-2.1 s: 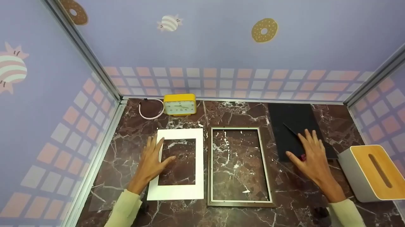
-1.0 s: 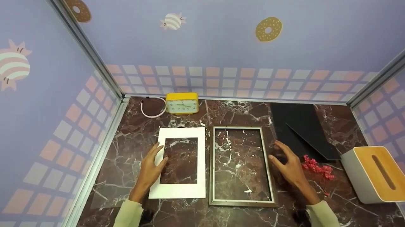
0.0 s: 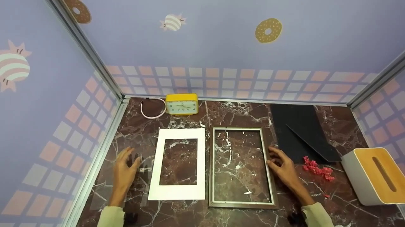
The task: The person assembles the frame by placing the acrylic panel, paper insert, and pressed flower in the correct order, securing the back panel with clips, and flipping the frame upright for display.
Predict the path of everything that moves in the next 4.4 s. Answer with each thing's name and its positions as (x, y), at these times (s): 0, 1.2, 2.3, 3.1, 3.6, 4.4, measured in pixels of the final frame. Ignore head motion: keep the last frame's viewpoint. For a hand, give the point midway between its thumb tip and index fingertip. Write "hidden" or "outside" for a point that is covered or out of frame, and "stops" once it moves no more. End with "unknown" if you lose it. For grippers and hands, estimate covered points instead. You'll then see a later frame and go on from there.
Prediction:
clear acrylic panel: (123, 172) (123, 172) (124, 171) (120, 172) (109, 169) (111, 160)
left hand: (135, 151) (108, 161) (98, 162) (92, 160) (80, 156) (83, 145)

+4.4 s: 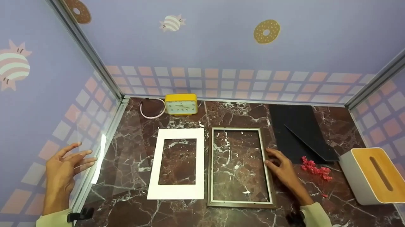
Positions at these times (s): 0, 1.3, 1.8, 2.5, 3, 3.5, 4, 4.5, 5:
clear acrylic panel: (111, 159) (160, 146) (174, 147) (192, 150) (209, 152) (219, 154) (231, 158) (236, 161) (239, 164)
left hand: (82, 144) (128, 135) (147, 136) (169, 140) (181, 142) (192, 143) (200, 146) (207, 149) (208, 150)
right hand: (263, 153) (264, 155) (264, 155) (264, 156) (264, 156) (263, 158) (264, 156) (261, 161) (262, 165)

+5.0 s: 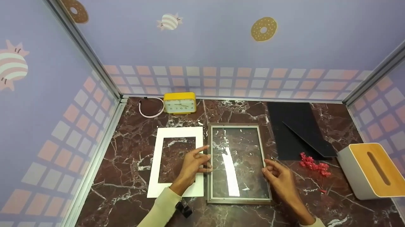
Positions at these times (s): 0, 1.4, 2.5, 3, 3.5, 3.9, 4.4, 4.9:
left hand: (208, 148) (210, 149) (209, 150) (207, 150) (208, 148) (208, 148) (203, 148) (188, 145)

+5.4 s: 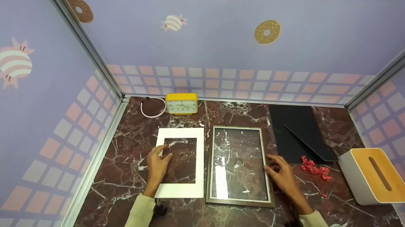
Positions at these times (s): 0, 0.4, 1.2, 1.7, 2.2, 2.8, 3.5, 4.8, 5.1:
white paper mat insert: (178, 162) (178, 162) (178, 162) (178, 162) (177, 161) (175, 160) (171, 156) (209, 156) (220, 158)
left hand: (167, 146) (160, 147) (157, 150) (157, 152) (156, 153) (152, 149) (147, 143) (184, 143) (193, 145)

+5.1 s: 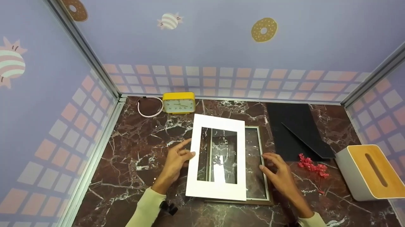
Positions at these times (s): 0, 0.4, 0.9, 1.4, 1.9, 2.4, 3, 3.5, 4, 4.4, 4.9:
white paper mat insert: (218, 157) (227, 159) (232, 159) (237, 161) stops
left hand: (191, 144) (200, 145) (205, 145) (208, 149) (209, 149) (210, 147) (211, 149) (208, 147) (205, 144) (205, 142) (207, 141)
right hand: (258, 158) (255, 159) (257, 158) (261, 160) (261, 159) (262, 159) (261, 159) (260, 160) (262, 160) (266, 158) (278, 157)

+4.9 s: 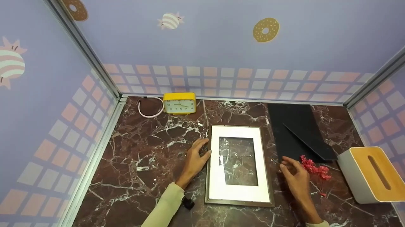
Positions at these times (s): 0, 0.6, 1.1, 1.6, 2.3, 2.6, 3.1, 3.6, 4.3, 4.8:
red pressed flower sprig: (311, 166) (311, 166) (311, 166) (311, 166) (312, 166) (314, 165) (310, 158) (312, 155) (284, 148) (268, 142)
right hand: (279, 159) (303, 165) (311, 172) (315, 178) (315, 180) (316, 178) (312, 172) (315, 169) (287, 160) (271, 154)

